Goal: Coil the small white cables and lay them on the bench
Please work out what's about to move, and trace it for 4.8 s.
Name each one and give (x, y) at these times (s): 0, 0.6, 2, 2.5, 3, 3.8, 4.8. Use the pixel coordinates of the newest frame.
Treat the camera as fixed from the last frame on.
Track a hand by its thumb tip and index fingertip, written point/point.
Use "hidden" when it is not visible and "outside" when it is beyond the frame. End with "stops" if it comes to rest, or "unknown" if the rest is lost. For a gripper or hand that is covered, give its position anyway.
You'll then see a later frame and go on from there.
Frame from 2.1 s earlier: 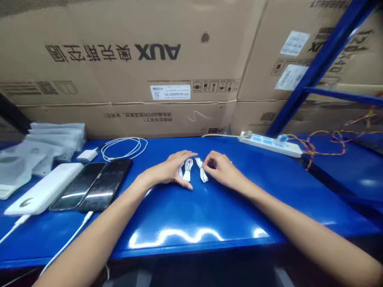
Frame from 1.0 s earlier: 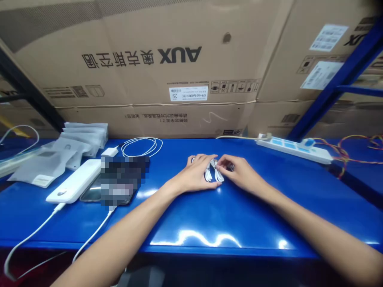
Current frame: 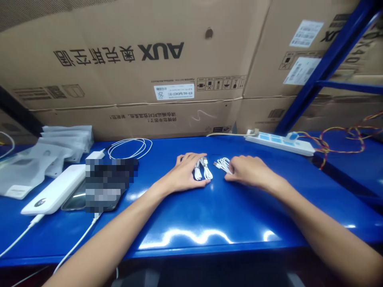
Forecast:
white USB cable with orange plug insert: (223, 165) (206, 153) (195, 148) (196, 149) (194, 150) (195, 151) (194, 153)
left hand: (209, 182)/(209, 155) (211, 153)/(222, 159) (191, 142)/(198, 141) (192, 141)/(195, 139) (191, 141)/(194, 139) (197, 146)/(195, 138) (194, 149)/(195, 144)
right hand: (227, 175)/(234, 175) (206, 167)/(213, 171) (203, 147)/(207, 156) (201, 150)/(199, 151) (202, 148)/(200, 148) (206, 148)/(202, 150) (204, 149)/(200, 155)

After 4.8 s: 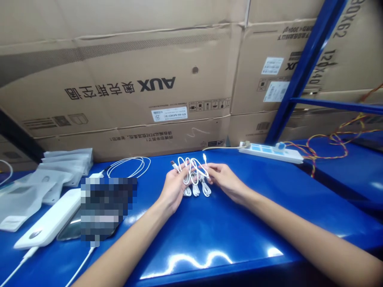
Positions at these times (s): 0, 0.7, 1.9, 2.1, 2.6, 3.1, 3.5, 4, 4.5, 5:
white USB cable with orange plug insert: (191, 171) (191, 169) (193, 168) (194, 168) (195, 170) (195, 168) (196, 165) (197, 171) (202, 166) (203, 166)
left hand: (192, 166)/(192, 161) (192, 164)/(190, 159) (196, 168)/(193, 158) (196, 168)/(191, 159) (194, 164)/(190, 158) (194, 164)/(192, 157) (194, 163)/(191, 157) (198, 165)/(197, 160) (206, 171)/(206, 157) (202, 179)/(201, 157)
right hand: (200, 166)/(198, 172) (194, 182)/(196, 166) (204, 167)/(198, 162) (206, 162)/(200, 159) (210, 158)/(206, 160) (208, 158)/(205, 158) (205, 163)/(202, 158) (198, 172)/(195, 168) (202, 165)/(204, 168) (201, 167)/(205, 167)

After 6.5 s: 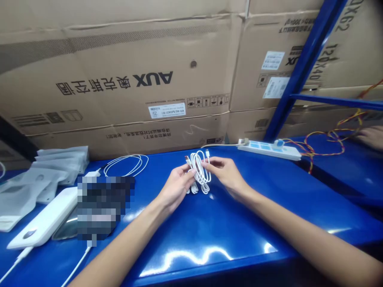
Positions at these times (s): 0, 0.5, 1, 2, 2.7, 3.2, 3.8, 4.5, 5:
white USB cable with orange plug insert: (200, 166) (198, 164) (195, 157) (195, 158) (198, 163) (200, 163) (202, 166) (203, 168) (199, 169)
left hand: (203, 169)/(204, 162) (197, 165)/(200, 158) (182, 157)/(183, 146) (186, 160)/(186, 157) (196, 163)/(196, 156) (200, 165)/(206, 163) (202, 166)/(205, 162) (206, 171)/(206, 165) (205, 174)/(204, 172)
right hand: (200, 164)/(198, 163) (204, 157)/(200, 161) (211, 151)/(207, 151) (206, 157)/(202, 159) (200, 164)/(199, 161) (201, 164)/(201, 161) (200, 164)/(200, 163) (200, 165)/(200, 167) (200, 165)/(197, 170)

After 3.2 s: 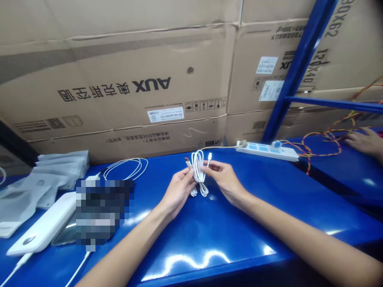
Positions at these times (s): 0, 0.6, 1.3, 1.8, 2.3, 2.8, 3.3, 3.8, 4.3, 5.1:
white USB cable with orange plug insert: (198, 166) (200, 169) (201, 171) (198, 172) (201, 175) (202, 175) (202, 174) (210, 179) stops
left hand: (198, 168)/(204, 166) (200, 169)/(204, 165) (204, 174)/(204, 168) (203, 177)/(203, 175) (201, 178)/(204, 181) (204, 179)/(207, 182) (205, 183)/(206, 186) (211, 193)/(211, 193) (216, 198)/(218, 197) (218, 202)/(218, 208)
right hand: (199, 167)/(199, 164) (198, 167)/(198, 166) (198, 168)/(199, 170) (198, 168)/(196, 173) (199, 172)/(193, 173) (199, 174)/(192, 172) (198, 173)/(191, 174) (196, 176)/(190, 176) (196, 177)/(198, 177) (199, 186)/(210, 189)

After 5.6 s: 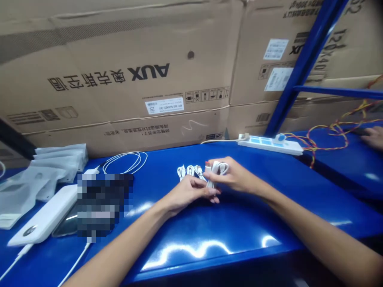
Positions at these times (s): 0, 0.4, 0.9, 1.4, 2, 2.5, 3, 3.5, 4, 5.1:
white USB cable with orange plug insert: (215, 173) (216, 165) (218, 167) (219, 165) (230, 148) (224, 152) (216, 161) (214, 163) (210, 166) (210, 167)
left hand: (219, 193)/(220, 195) (215, 177)/(218, 179) (221, 187)/(221, 189) (220, 183)/(221, 185) (210, 159)/(213, 157) (211, 152)/(211, 152) (210, 163)/(206, 164) (214, 179)/(208, 162) (217, 178)/(205, 165) (215, 174)/(206, 170)
right hand: (203, 176)/(215, 180) (206, 164)/(216, 169) (207, 168)/(217, 170) (206, 166)/(217, 168) (223, 137)/(228, 151) (216, 144)/(222, 156) (207, 155)/(213, 162) (206, 156)/(214, 163) (203, 159)/(208, 165) (204, 157)/(197, 157)

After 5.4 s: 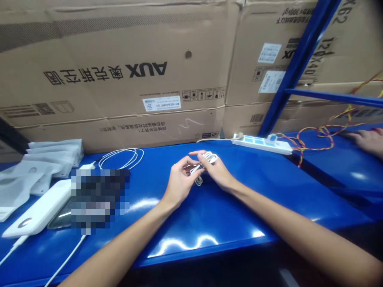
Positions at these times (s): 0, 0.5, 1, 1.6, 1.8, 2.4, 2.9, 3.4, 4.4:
white USB cable with orange plug insert: (203, 163) (205, 164) (199, 163) (192, 163) (193, 162) (195, 162) (197, 160) (200, 159) (194, 167)
left hand: (207, 169)/(198, 167) (208, 172)/(199, 170) (203, 167)/(196, 168) (195, 167)/(195, 170) (194, 166)/(195, 169) (196, 167)/(200, 167) stops
right hand: (196, 154)/(190, 155) (196, 158)/(205, 165) (199, 164)/(200, 162) (195, 164)/(195, 163) (194, 162)/(195, 165) (196, 160)/(197, 167) (198, 158)/(198, 164) (197, 161)/(205, 169) (200, 166)/(197, 164)

